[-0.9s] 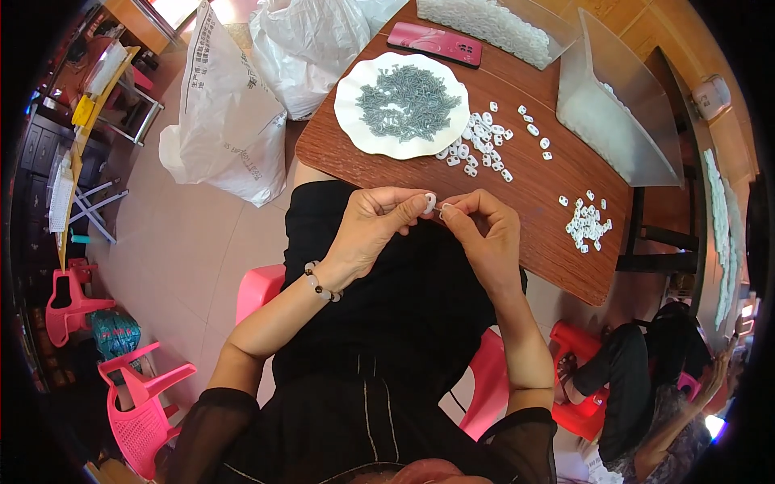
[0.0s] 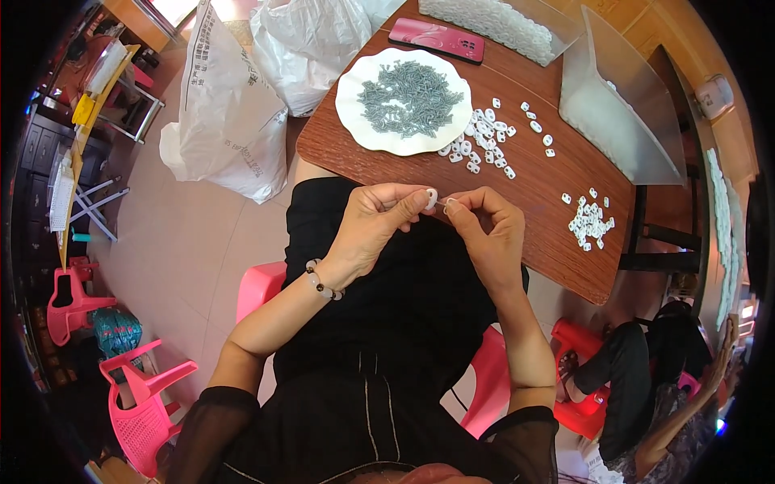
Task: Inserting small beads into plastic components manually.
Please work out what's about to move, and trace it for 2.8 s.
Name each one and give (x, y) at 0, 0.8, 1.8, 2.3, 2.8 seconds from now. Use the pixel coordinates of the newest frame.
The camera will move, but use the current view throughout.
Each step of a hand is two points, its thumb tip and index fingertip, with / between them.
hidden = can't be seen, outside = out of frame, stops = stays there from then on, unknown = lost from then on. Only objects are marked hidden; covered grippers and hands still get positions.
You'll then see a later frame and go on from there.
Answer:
small white plastic component: hidden (432, 201) (437, 213) (436, 213) (444, 216)
right hand: (453, 205)/(454, 207) (440, 210)/(444, 211) (433, 231)/(426, 191) (430, 232)/(425, 200) (436, 234)/(431, 206)

